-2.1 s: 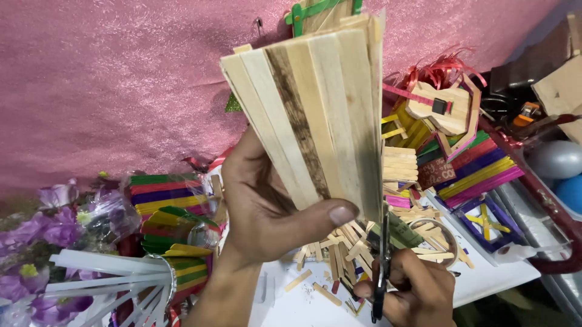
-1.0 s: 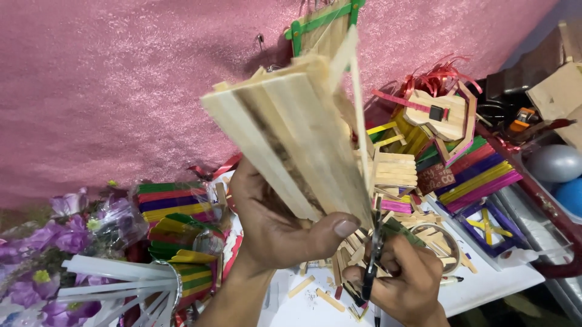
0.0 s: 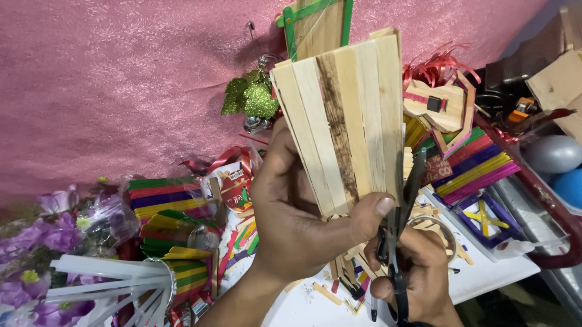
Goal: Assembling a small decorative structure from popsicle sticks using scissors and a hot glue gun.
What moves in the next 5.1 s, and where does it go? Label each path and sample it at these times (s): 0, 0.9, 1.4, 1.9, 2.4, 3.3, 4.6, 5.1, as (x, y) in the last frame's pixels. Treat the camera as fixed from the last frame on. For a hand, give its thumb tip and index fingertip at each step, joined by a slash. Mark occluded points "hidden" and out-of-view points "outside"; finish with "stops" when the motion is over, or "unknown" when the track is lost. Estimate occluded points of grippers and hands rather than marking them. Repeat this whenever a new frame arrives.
popsicle stick miniature table: (343, 125) (336, 123) (317, 114) (384, 146) (391, 169) (332, 171) (277, 152) (281, 138)
black-handled scissors: (397, 227) (396, 222) (415, 228) (490, 185) (490, 178) (456, 216) (432, 242) (429, 247)
left hand: (379, 195)/(338, 142) (374, 197)/(332, 142) (362, 191)/(319, 123) (372, 186)/(365, 160) (347, 197)/(366, 181) (309, 191)/(318, 165) (250, 122)/(257, 98) (248, 123)/(261, 96)
right hand: (378, 287)/(371, 255) (359, 259)/(381, 257) (399, 294)/(378, 273) (427, 182)/(440, 172) (430, 176)/(446, 187) (455, 246)/(473, 239) (466, 269)/(464, 231) (458, 271)/(457, 238)

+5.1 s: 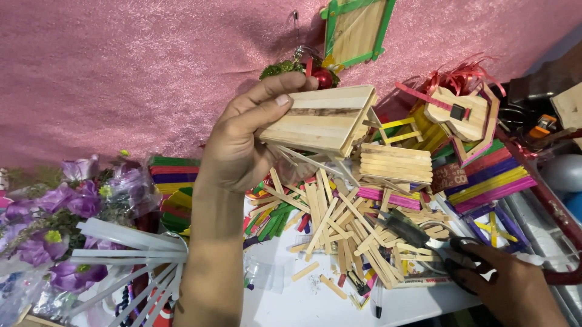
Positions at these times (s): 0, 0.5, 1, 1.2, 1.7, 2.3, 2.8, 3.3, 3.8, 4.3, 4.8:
popsicle stick miniature table: (318, 123) (341, 146) (348, 141) (360, 139) (388, 122) (365, 156) (331, 131) (311, 143) (323, 163) (320, 163) (314, 155)
black-handled scissors: (438, 250) (454, 258) stops
plain popsicle stick: hidden hidden hidden hidden hidden hidden hidden (402, 207) (366, 204) (361, 207) (363, 214)
left hand: (289, 104)/(303, 80) (320, 123)/(334, 94) (323, 119)/(338, 93) (335, 122)/(349, 99) (360, 135)/(371, 99) (352, 194)/(366, 128) (334, 170)/(332, 102) (303, 180)/(327, 111) (310, 192)/(347, 135) (310, 196)/(344, 135) (319, 182)/(332, 119)
right hand: (463, 277)/(465, 245) (443, 207)/(447, 187) (387, 159)/(408, 133) (400, 142)/(410, 137) (414, 119)/(419, 127) (382, 145)/(383, 141) (364, 212)/(371, 221) (410, 201)/(404, 200) (370, 192)/(367, 199) (362, 196)/(363, 206) (364, 186)/(368, 196)

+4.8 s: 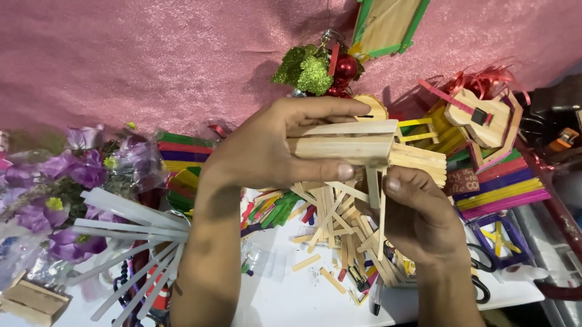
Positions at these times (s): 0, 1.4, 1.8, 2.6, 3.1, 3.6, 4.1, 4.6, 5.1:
popsicle stick miniature table: (344, 147) (342, 140) (345, 140) (354, 150) (370, 166) (351, 164) (341, 191) (339, 200) (347, 180)
plain popsicle stick: (383, 213) (397, 207) (401, 218) (454, 120) (403, 135) (505, 139) (455, 247) (445, 259) (420, 225)
left hand: (347, 176)/(367, 111) (339, 175)/(362, 111) (338, 179)/(364, 109) (355, 185)/(360, 123) (374, 204)/(388, 133) (316, 201)/(370, 124) (308, 213)/(368, 151) (304, 223)/(367, 166) (316, 214)/(368, 146)
right hand: (388, 184)/(391, 195) (402, 193)/(403, 212) (406, 206)/(401, 214) (436, 163)/(426, 145) (402, 193)/(397, 142) (478, 188)/(494, 171) (486, 247)/(488, 239) (495, 256)/(500, 251) (474, 221)/(473, 218)

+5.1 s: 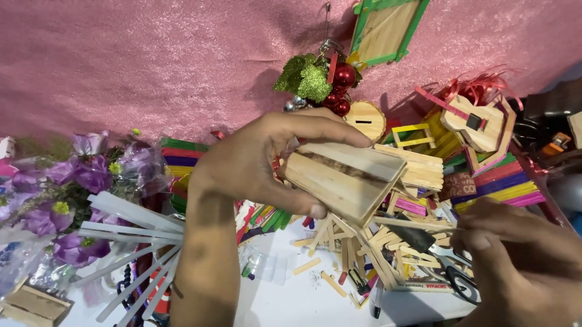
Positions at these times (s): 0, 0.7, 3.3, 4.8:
popsicle stick miniature table: (346, 180) (351, 149) (361, 190) (381, 180)
plain popsicle stick: (416, 224) (481, 130) (413, 189) (400, 170)
left hand: (316, 211)/(365, 148) (354, 186)/(361, 104) (338, 155)/(360, 149) (333, 96)/(354, 109)
right hand: (467, 219)/(466, 217) (505, 177)/(505, 165) (492, 176)/(493, 165) (415, 156)/(431, 148)

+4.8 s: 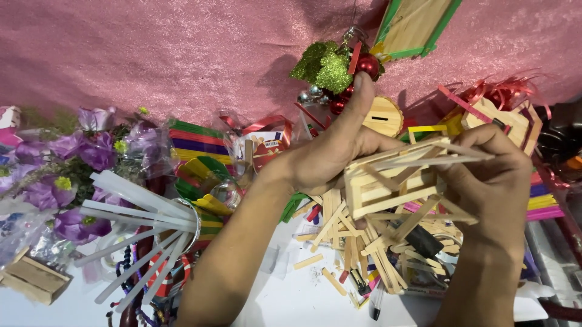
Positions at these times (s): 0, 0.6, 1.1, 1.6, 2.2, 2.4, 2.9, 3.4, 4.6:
popsicle stick miniature table: (400, 182) (461, 158) (462, 155) (464, 159) (457, 157) (459, 157) (469, 174) (461, 164) (442, 163)
plain popsicle stick: (418, 173) (463, 152) (465, 149) (472, 154) (461, 149) (464, 151) (469, 162) (474, 173) (448, 157)
left hand: (362, 87)/(377, 104) (420, 152)/(456, 108) (416, 147)/(454, 107) (422, 150)/(455, 113) (417, 145)/(450, 112) (421, 146)/(452, 114) (437, 177)/(469, 146) (434, 167)/(442, 141) (426, 161)/(433, 122)
right hand: (437, 159)/(455, 152) (495, 147)/(523, 153) (512, 156)/(530, 145) (526, 150)/(523, 154) (513, 148)/(518, 144) (511, 150)/(511, 130) (493, 154)/(494, 139) (488, 154)/(487, 135) (499, 143)/(497, 154)

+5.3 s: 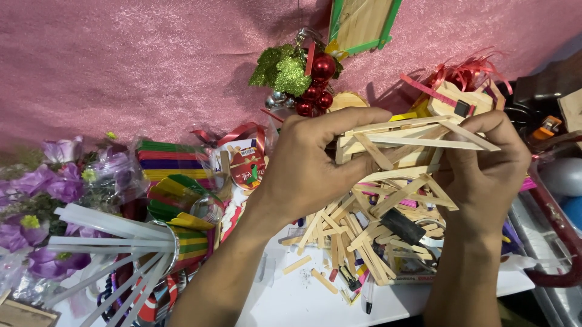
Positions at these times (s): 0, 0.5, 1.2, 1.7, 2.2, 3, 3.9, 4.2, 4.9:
popsicle stick miniature table: (400, 153) (399, 154) (384, 161) (358, 145) (339, 138) (300, 234) (309, 254) stops
plain popsicle stick: (411, 145) (407, 150) (398, 154) (373, 132) (355, 126) (295, 212) (315, 233) stops
pen with black cap: (369, 295) (369, 295) (369, 295) (369, 295) (369, 295) (369, 295) (440, 202) (412, 190) (378, 214)
left hand: (383, 157)/(386, 114) (390, 160)/(387, 116) (383, 159)/(385, 122) (363, 142)/(362, 113) (349, 130)/(340, 103) (295, 227)/(292, 208) (305, 242)/(302, 229) (304, 240)/(299, 227) (306, 250)/(301, 230)
right hand: (456, 126)/(458, 139) (469, 143)/(463, 132) (447, 143)/(450, 142) (501, 158)/(495, 142) (491, 241)/(485, 238) (397, 298)/(371, 285) (458, 211)/(450, 195) (414, 183)/(418, 182) (371, 222)/(382, 210)

